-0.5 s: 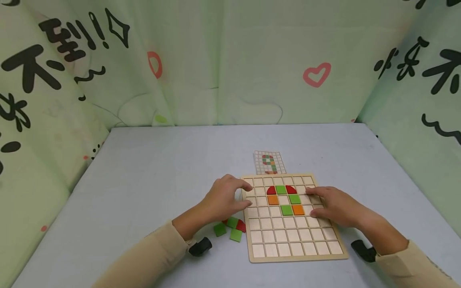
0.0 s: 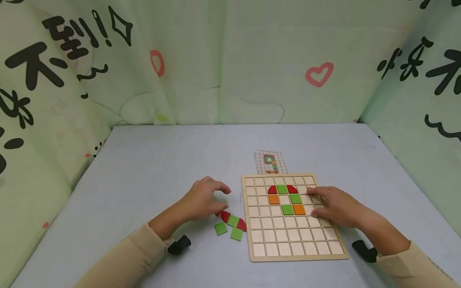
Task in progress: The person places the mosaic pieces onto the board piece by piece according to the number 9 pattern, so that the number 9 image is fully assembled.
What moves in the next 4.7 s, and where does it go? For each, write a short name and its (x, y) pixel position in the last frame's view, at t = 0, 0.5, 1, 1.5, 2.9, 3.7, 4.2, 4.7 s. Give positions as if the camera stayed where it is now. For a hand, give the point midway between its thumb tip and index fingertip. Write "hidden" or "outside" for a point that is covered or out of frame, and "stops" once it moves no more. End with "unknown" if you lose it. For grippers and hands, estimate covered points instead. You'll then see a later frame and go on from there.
red quarter-circle tile: (218, 214) (218, 209) (218, 208) (217, 207) (216, 204) (219, 200) (234, 200) (250, 202)
left hand: (238, 199) (230, 206) (230, 207) (229, 205) (229, 204) (233, 200) (247, 199) (262, 201)

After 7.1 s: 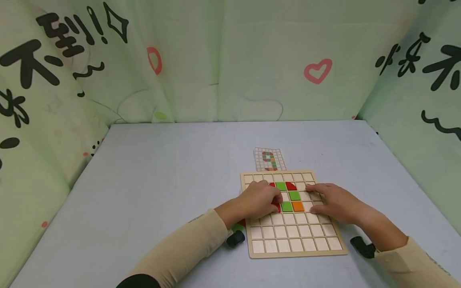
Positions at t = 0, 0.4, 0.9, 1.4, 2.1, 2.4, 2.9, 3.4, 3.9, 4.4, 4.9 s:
left hand: (288, 206) (288, 206) (288, 205) (289, 206) (287, 205) (282, 204) (271, 204) (254, 204) (240, 207) (239, 209) (242, 212)

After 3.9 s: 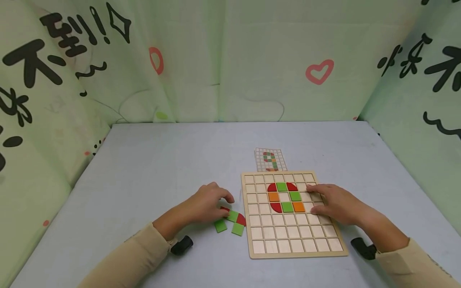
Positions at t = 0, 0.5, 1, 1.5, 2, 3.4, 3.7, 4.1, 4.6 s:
green square tile: (233, 216) (233, 216) (232, 215) (231, 214) (231, 213) (233, 208) (239, 206) (251, 207) (260, 205)
left hand: (241, 207) (240, 209) (242, 212) (242, 213) (241, 212) (242, 207) (248, 206) (259, 207) (269, 206)

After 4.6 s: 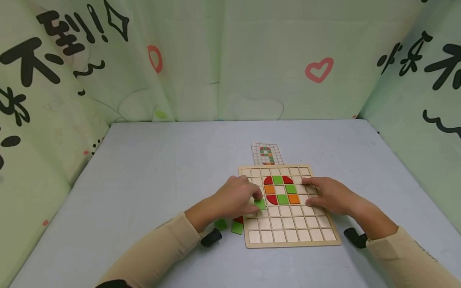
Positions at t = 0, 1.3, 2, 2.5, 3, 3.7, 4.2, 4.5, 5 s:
green square tile: (260, 204) (283, 208) (292, 209) (295, 211) (297, 211) stops
left hand: (268, 205) (290, 207) (300, 210) (302, 210) stops

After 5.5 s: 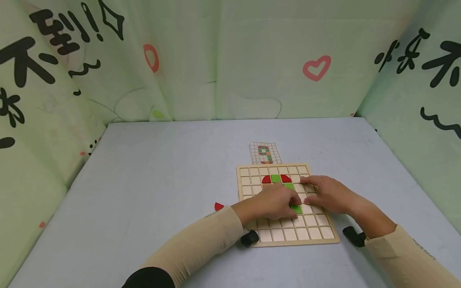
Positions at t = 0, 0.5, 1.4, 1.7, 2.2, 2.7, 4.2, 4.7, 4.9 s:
left hand: (306, 210) (299, 206) (265, 204) (257, 204) (247, 208) (235, 207) (229, 219) stops

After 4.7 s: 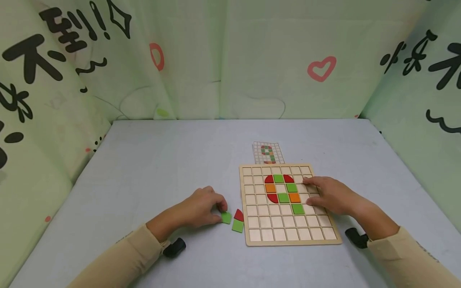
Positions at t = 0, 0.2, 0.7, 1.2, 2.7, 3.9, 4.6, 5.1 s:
green square tile: (225, 218) (226, 216) (227, 215) (229, 213) (265, 213) (292, 219) (297, 220) (299, 219)
left hand: (232, 216) (232, 215) (233, 214) (236, 211) (271, 213) (297, 217) (302, 218) (303, 218)

